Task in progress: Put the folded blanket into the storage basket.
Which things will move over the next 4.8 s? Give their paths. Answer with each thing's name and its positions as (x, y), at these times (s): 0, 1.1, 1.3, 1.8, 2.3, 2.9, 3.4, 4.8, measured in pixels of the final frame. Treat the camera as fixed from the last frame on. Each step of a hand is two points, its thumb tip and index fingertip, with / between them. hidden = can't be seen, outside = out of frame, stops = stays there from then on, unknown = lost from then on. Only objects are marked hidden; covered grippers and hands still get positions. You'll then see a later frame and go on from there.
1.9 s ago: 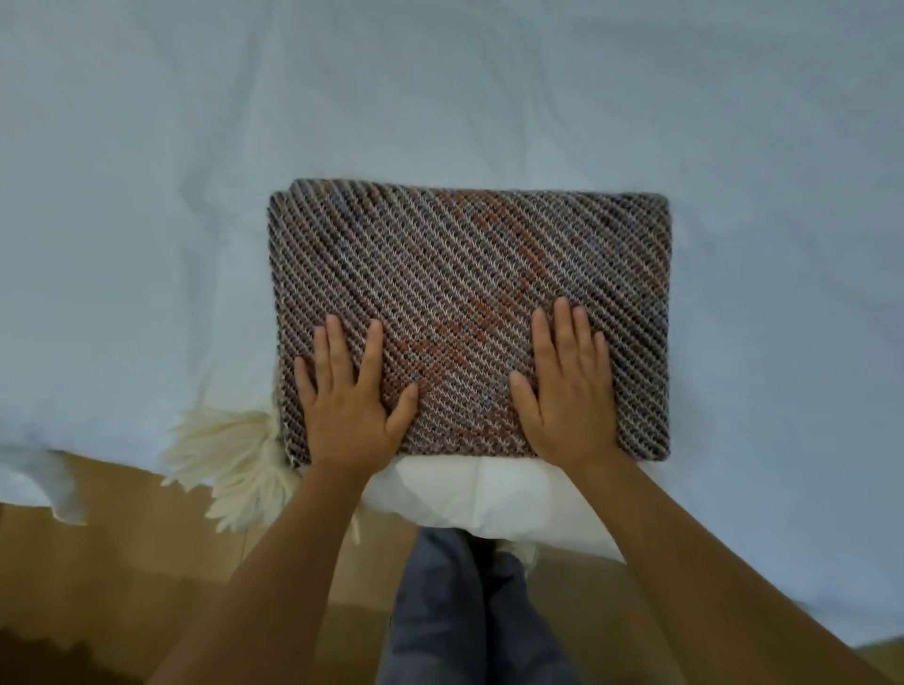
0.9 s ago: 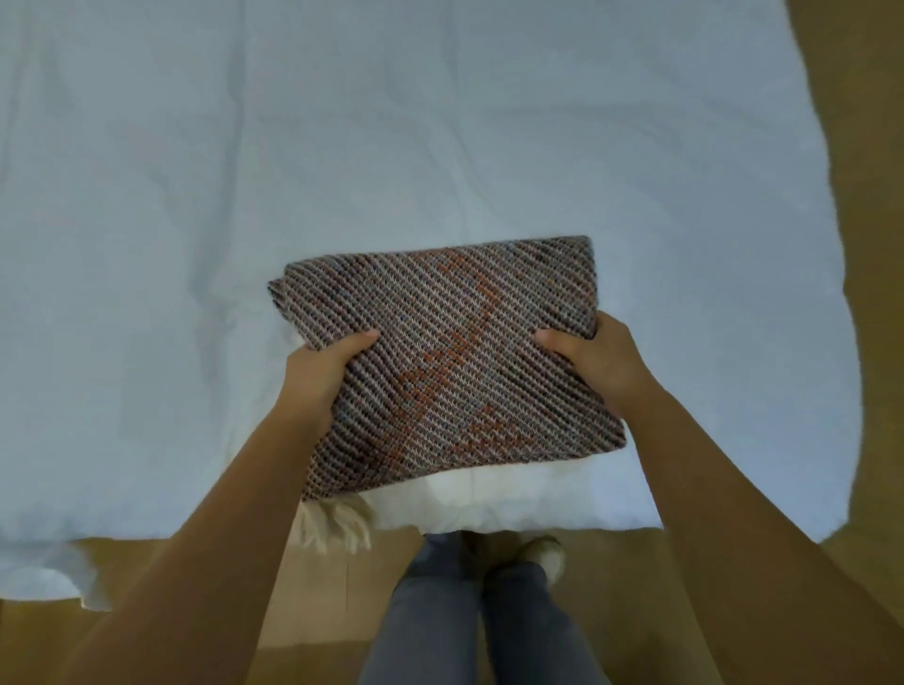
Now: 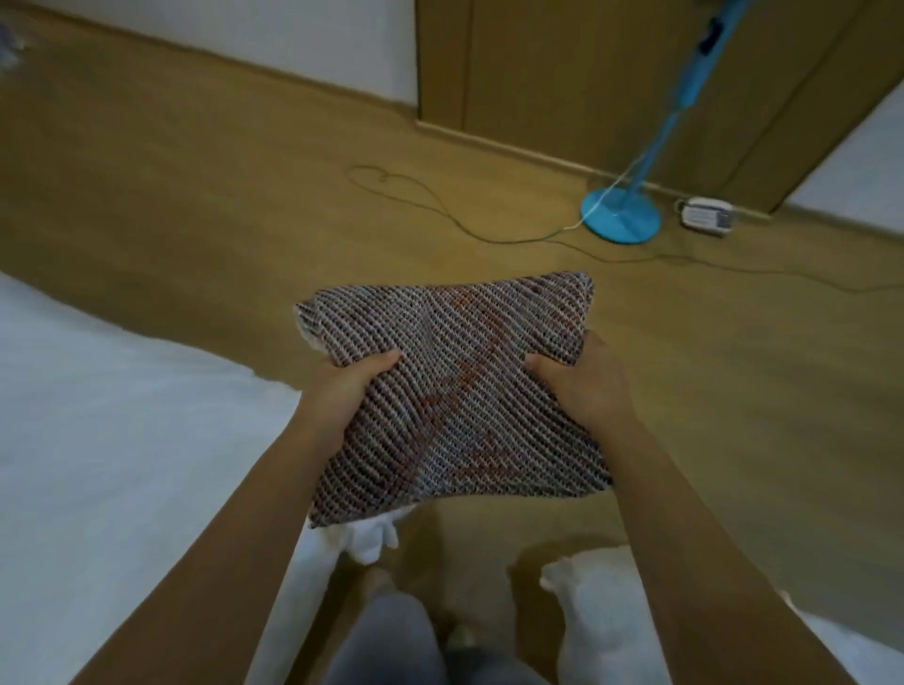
brown-grey woven blanket with tassels: (455, 393) outside outside outside outside outside hidden hidden
left hand: (401, 349)/(386, 344) outside outside outside outside outside unknown
right hand: (526, 349)/(550, 333) outside outside outside outside outside unknown

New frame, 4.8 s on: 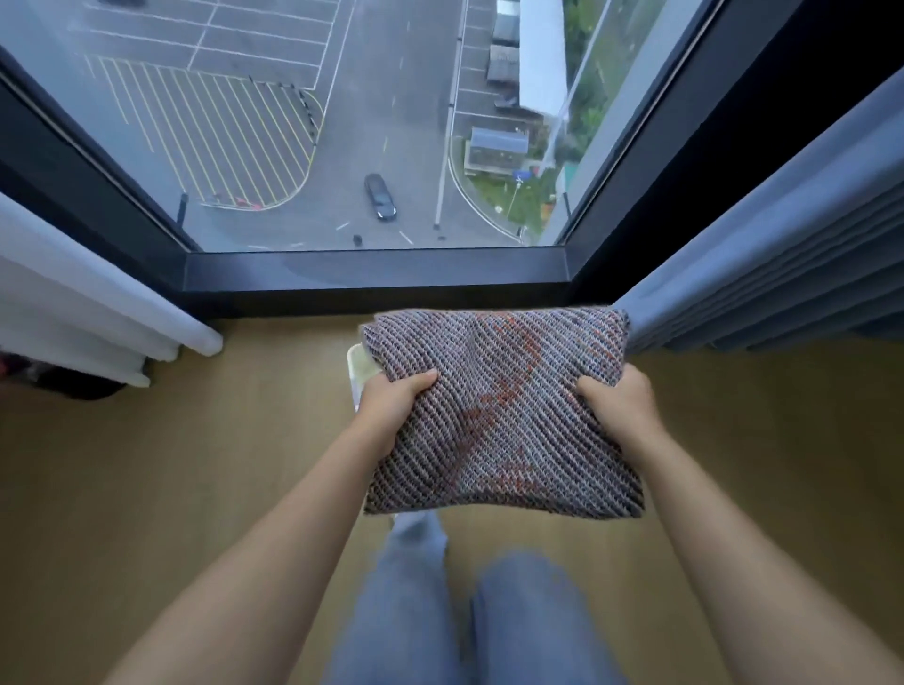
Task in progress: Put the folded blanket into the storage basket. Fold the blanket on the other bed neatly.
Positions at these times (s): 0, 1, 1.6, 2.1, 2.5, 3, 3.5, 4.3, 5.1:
brown-grey woven blanket with tassels: (500, 410) (424, 371) (418, 376) (417, 379) (426, 363) (426, 363) (426, 363) hidden hidden
left hand: (437, 373)/(425, 370) (385, 369)/(377, 372) (419, 397)/(407, 363) (413, 414)/(389, 372) (417, 409)/(403, 369) (464, 364)/(462, 333) (723, 657)/(760, 597) unknown
right hand: (580, 383)/(578, 382) (464, 364)/(464, 359) (429, 397)/(425, 355) (446, 410)/(434, 365) (444, 397)/(437, 369) (480, 362)/(496, 330) outside unknown

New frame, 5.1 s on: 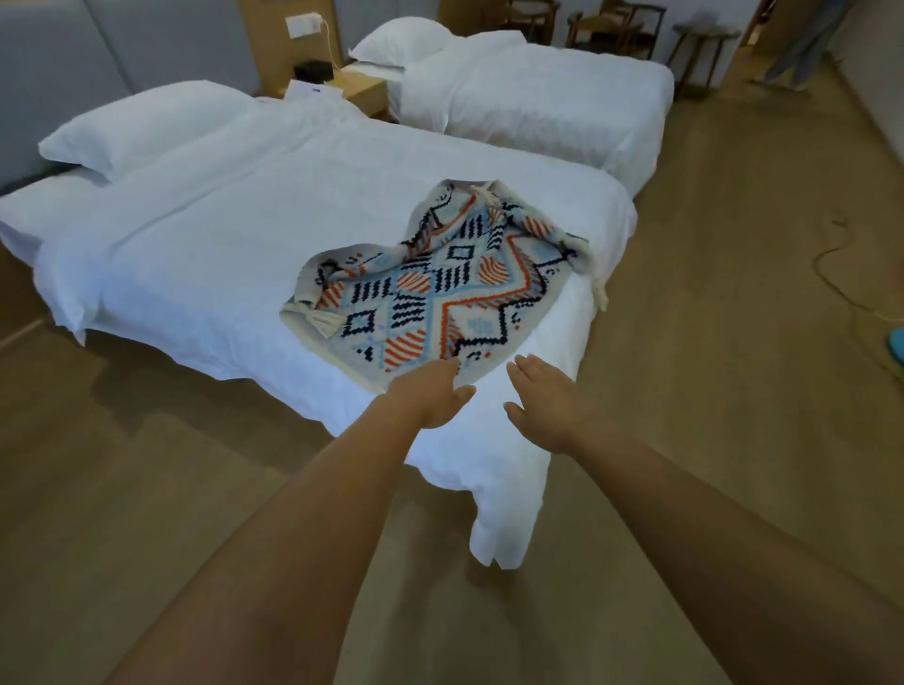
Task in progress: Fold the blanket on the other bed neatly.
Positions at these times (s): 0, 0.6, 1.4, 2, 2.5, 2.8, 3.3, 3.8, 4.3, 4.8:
orange, blue and navy geometric blanket: (435, 280) (435, 280) (435, 280) (435, 280) (435, 280) (449, 274) (476, 235) (487, 188) (490, 175) (505, 164)
left hand: (474, 386)/(455, 353) (575, 255)/(563, 241) (597, 211)/(580, 213) (561, 194)/(542, 197) (548, 217)/(528, 216) (542, 225)/(524, 222) (540, 190)/(530, 196) (527, 157)/(518, 163) (529, 169)/(518, 173) (551, 176)/(540, 180)
right hand: (503, 396)/(511, 353) (592, 271)/(596, 267) (616, 203)/(611, 203) (569, 173)/(561, 176) (524, 182)/(514, 182) (503, 189)/(487, 185) (489, 165)/(483, 169) (471, 141)/(468, 143) (478, 156)/(468, 153) (515, 169)/(502, 169)

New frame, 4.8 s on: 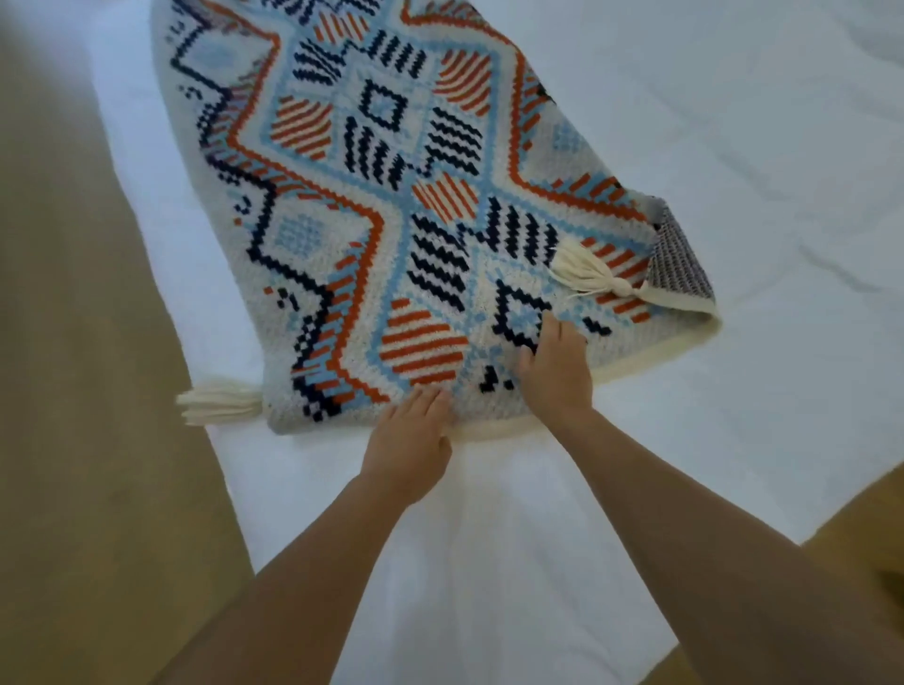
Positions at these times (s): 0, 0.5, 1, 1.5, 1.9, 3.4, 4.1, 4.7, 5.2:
orange, blue and navy geometric blanket: (381, 107) (323, 118) (256, 138) (302, 122) (405, 104) (399, 106) (398, 123) (395, 112) (395, 112)
left hand: (443, 425)/(446, 378) (304, 428)/(266, 378) (293, 529)/(293, 555) (346, 471)/(311, 416) (562, 381)/(550, 336) (662, 389)/(648, 340) (707, 379)/(696, 333) (437, 513)/(415, 420) outside
right hand: (528, 344)/(547, 311) (324, 435)/(336, 394) (350, 472)/(349, 480) (394, 428)/(390, 434) (590, 331)/(595, 292) (788, 269)/(770, 307) (786, 301)/(791, 279) (497, 429)/(516, 372) outside

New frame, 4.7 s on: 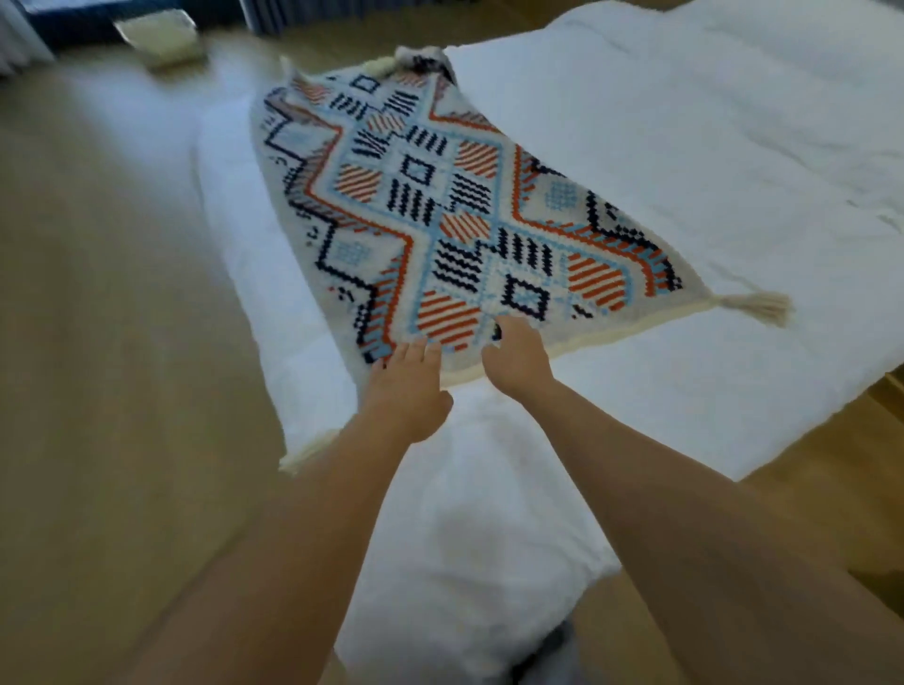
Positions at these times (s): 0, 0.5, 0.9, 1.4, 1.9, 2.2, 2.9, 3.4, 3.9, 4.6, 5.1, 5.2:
orange, blue and navy geometric blanket: (418, 171) (418, 171) (418, 171) (418, 171) (418, 171) (418, 171) (376, 137) (324, 92) (288, 53) (375, 70) (375, 14) (379, 22)
left hand: (447, 383)/(433, 331) (74, 409)/(63, 337) (43, 214)/(46, 154) outside/(9, 47) (110, 27)/(130, 13) (167, 41)/(192, 34) (244, 104)/(259, 110) (191, 118)/(211, 122) (220, 81)/(236, 87) (379, 69)/(397, 68) (420, 29)/(426, 34) (416, 39)/(429, 41)
right hand: (484, 342)/(497, 314) (146, 368)/(177, 331) (147, 225)/(181, 200) (78, 96)/(112, 88) (150, 45)/(176, 48) (185, 66)/(208, 74) (244, 119)/(254, 123) (197, 130)/(216, 134) (211, 97)/(226, 102) (372, 64)/(365, 68) (407, 31)/(420, 51) (403, 41)/(419, 59)

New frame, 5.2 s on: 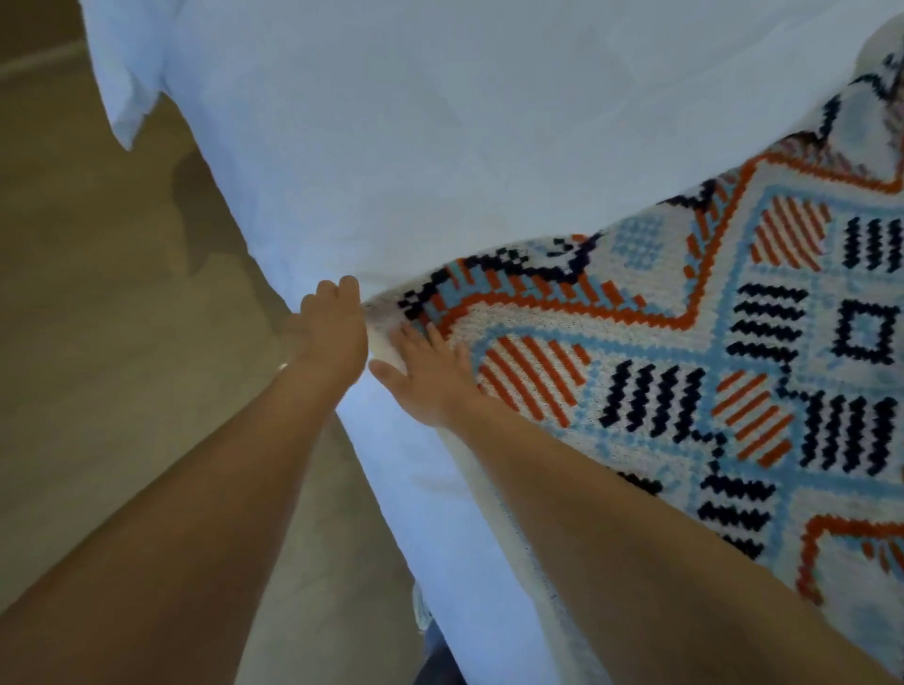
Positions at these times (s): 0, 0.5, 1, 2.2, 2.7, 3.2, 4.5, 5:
orange, blue and navy geometric blanket: (859, 333) (896, 335) (851, 285) (849, 283) (849, 304) (842, 326) stops
left hand: (345, 324)/(343, 290) (426, 337)/(404, 300) (496, 252)/(479, 274) (434, 290)/(414, 277) (359, 311)/(333, 278) (495, 462)/(521, 420) outside outside
right hand: (373, 357)/(393, 323) (477, 386)/(478, 346) (529, 251)/(527, 245) (440, 268)/(477, 230) (464, 435)/(477, 397) (485, 545)/(504, 505) outside outside

